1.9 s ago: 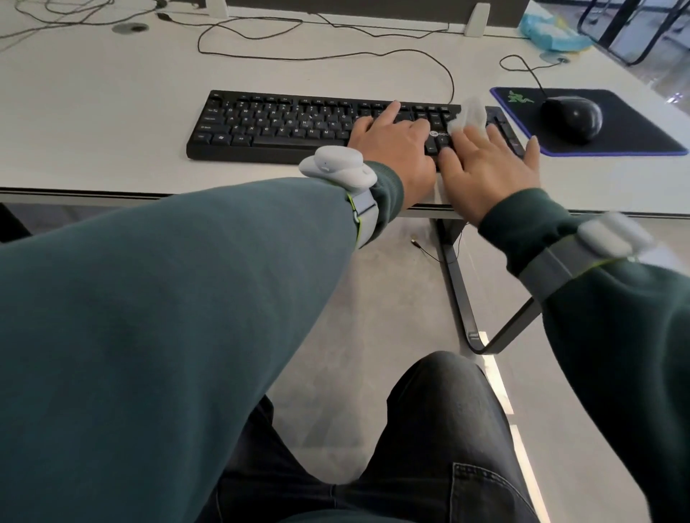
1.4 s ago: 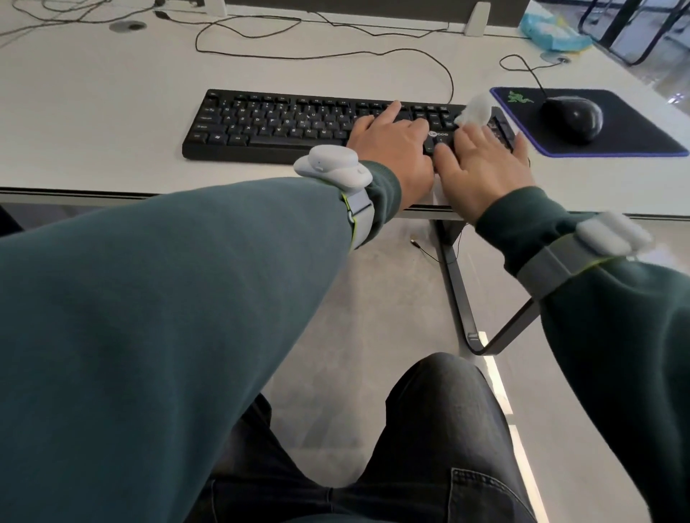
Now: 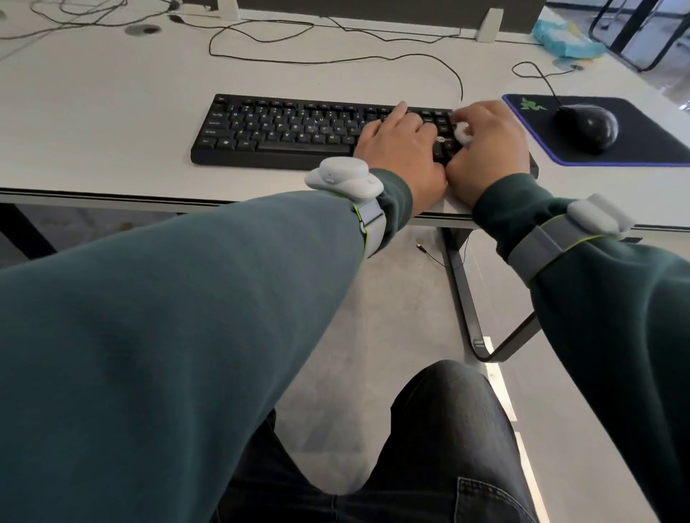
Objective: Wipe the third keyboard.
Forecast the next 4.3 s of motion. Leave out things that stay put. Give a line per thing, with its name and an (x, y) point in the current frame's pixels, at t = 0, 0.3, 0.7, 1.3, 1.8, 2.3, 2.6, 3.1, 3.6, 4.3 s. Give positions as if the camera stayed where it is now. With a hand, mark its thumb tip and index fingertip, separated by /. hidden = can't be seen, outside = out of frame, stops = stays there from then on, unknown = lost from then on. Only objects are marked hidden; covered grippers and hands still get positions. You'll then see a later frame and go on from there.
white cleaning wipe: (461, 132) (446, 132) (438, 133) (440, 120) (445, 123) (467, 122) (466, 119) (447, 124) stops
left hand: (428, 159)/(423, 139) (426, 158)/(422, 126) (423, 159)/(418, 131) (425, 151)/(417, 123) (425, 154)/(416, 126) (421, 158)/(414, 130) stops
right hand: (460, 147)/(452, 120) (464, 149)/(445, 118) (459, 142)/(442, 132) (443, 135)/(420, 137) (448, 129)/(448, 163) (461, 132)/(462, 158) (458, 135)/(454, 158) (442, 135)/(442, 169) (438, 138)/(435, 167) (451, 133)/(464, 168)

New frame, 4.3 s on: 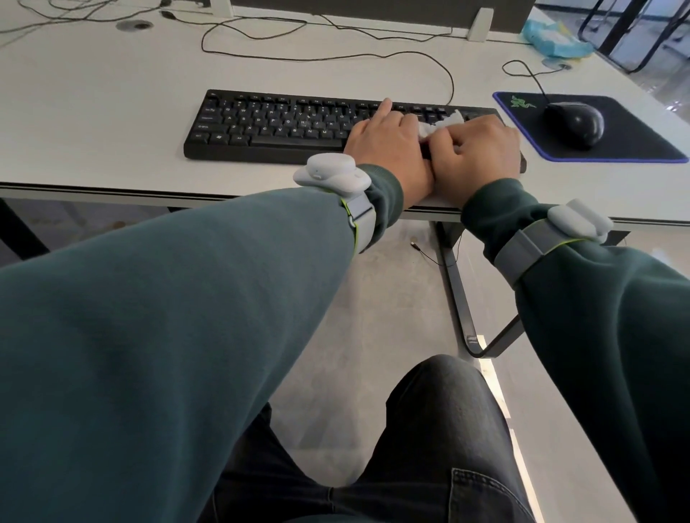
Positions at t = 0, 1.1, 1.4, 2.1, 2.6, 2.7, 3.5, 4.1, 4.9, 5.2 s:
white cleaning wipe: (442, 124) (357, 111) (357, 111) (312, 105) (323, 103) (321, 102) (248, 102) (279, 86) (228, 98) (208, 102)
left hand: (418, 149)/(407, 129) (235, 117)/(215, 112) (233, 117)/(215, 113) (213, 109)/(204, 104) (196, 111)/(199, 118) (200, 108)/(204, 116) (198, 118)/(202, 116) (163, 69)/(199, 108) (175, 80)/(205, 114) (175, 80)/(206, 111)
right hand: (443, 129)/(456, 164) (332, 141)/(352, 138) (332, 138)/(349, 136) (307, 124)/(308, 137) (310, 123)/(316, 134) (304, 118)/(313, 132) (232, 135)/(242, 135) (249, 116)/(264, 113) (212, 134)/(192, 119) (207, 121)/(205, 105)

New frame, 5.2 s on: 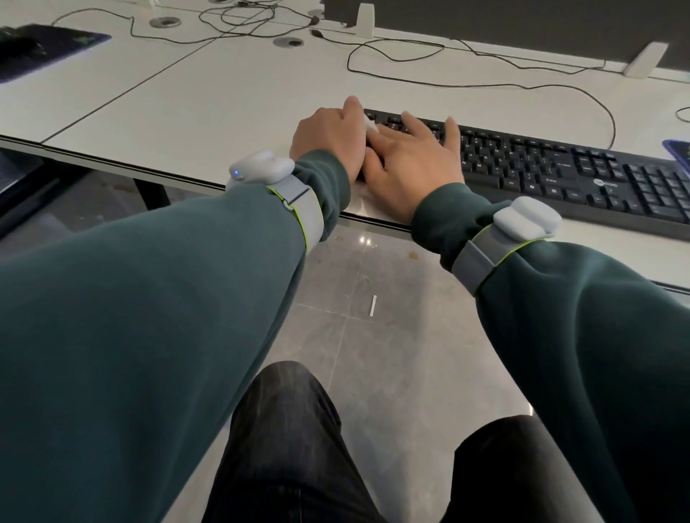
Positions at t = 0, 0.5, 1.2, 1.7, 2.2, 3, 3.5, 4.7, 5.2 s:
white cleaning wipe: (371, 126) (379, 122) (379, 128) (380, 133) (391, 131) (380, 126) (394, 120) (380, 132) (366, 130)
left hand: (344, 103)/(359, 131) (348, 103)/(362, 134) (346, 105)/(353, 142) (356, 105)/(358, 145) (342, 114)/(347, 134) (368, 118)/(372, 142) (358, 118)/(362, 137) (339, 111)/(346, 137) (332, 109)/(344, 126)
right hand: (369, 144)/(363, 127) (369, 141)/(376, 122) (361, 149)/(345, 130) (378, 148)/(372, 140) (422, 152)/(409, 137) (385, 155)/(381, 155) (373, 156)/(367, 132) (384, 144)/(395, 168) (372, 154)/(370, 156)

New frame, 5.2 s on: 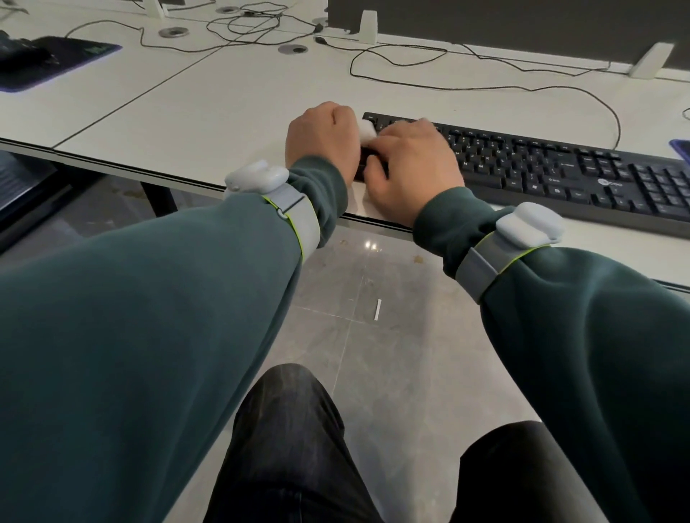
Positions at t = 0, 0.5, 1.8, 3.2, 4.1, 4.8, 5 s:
white cleaning wipe: (367, 132) (382, 144) (388, 141) (384, 113) (359, 112) (365, 121) (366, 124)
left hand: (333, 111)/(346, 128) (360, 122)/(370, 123) (334, 129)/(348, 137) (344, 137)/(362, 131) (331, 130)/(352, 128) (331, 109)/(344, 130) (334, 109)/(344, 128)
right hand: (372, 155)/(371, 157) (396, 173)/(382, 175) (388, 172)/(383, 171) (385, 107)/(388, 114) (373, 119)/(362, 128) (373, 152)/(366, 148) (367, 162)/(357, 169)

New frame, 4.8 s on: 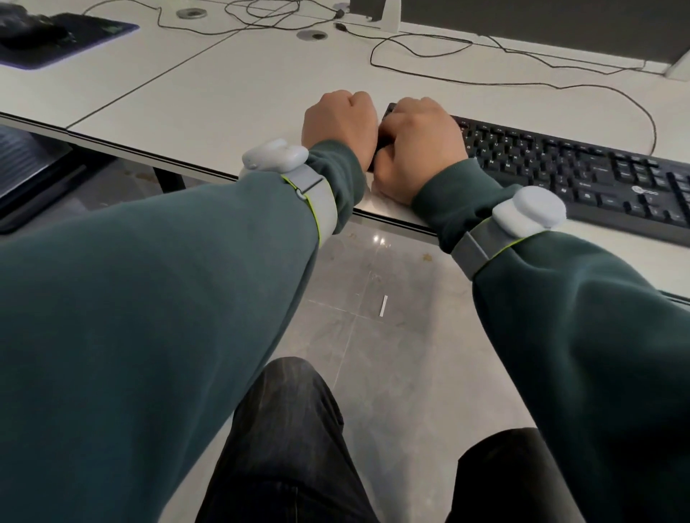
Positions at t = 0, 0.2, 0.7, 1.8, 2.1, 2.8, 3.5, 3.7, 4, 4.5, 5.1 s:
white cleaning wipe: (383, 114) (385, 117) (390, 125) (431, 112) (462, 117) (538, 127) (450, 124) (421, 126) hidden hidden hidden
left hand: (349, 100)/(361, 123) (352, 100)/(361, 121) (361, 112)/(367, 133) (361, 113)/(363, 136) (388, 132)/(385, 151) (376, 132)/(387, 144) (403, 146)/(410, 134) (402, 148)/(405, 145) (398, 148)/(402, 147) (383, 144)/(391, 152) (377, 138)/(400, 131)
right hand: (391, 147)/(383, 143) (384, 157)/(372, 164) (399, 148)/(396, 155) (410, 130)/(431, 117) (415, 142)/(424, 111) (529, 154)/(543, 132) (460, 115)/(464, 127) (432, 126)/(438, 129) (540, 126)/(548, 127) (524, 134)/(536, 125) (440, 119)/(447, 131)

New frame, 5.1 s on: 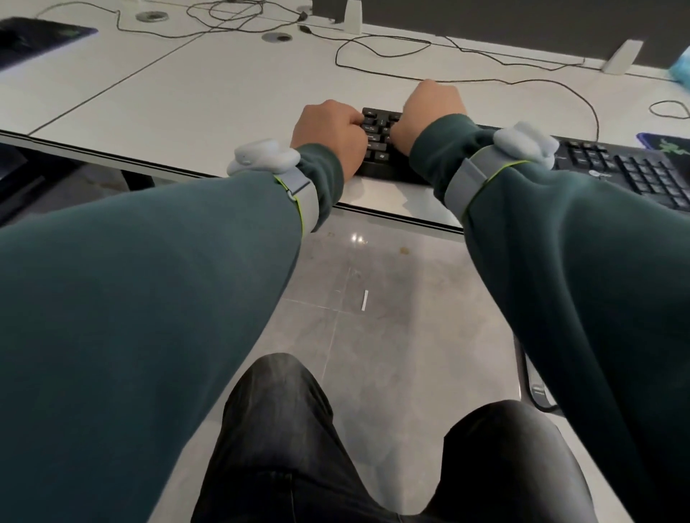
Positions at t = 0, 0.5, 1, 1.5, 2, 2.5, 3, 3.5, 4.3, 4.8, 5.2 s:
white cleaning wipe: hidden hidden (524, 154) (616, 183) (560, 171) (590, 163) (614, 165) (651, 162) (631, 146) (513, 138) (428, 128)
left hand: (346, 134)/(368, 127) (343, 110)/(342, 124) (367, 126)/(358, 136) (462, 166)/(468, 141) (514, 177)/(517, 169) (517, 173)/(524, 167) (515, 184)/(526, 174) (514, 183)/(523, 174) (509, 182)/(523, 173) (446, 152)/(436, 138) (341, 146)/(334, 143)
right hand: (404, 115)/(411, 126) (376, 145)/(371, 146) (481, 202)/(510, 161) (570, 217)/(601, 187) (530, 204)/(531, 194) (577, 193)/(570, 179) (588, 189)/(586, 182) (616, 188)/(638, 166) (628, 176)/(631, 174) (520, 165)/(517, 157) (432, 147)/(427, 128)

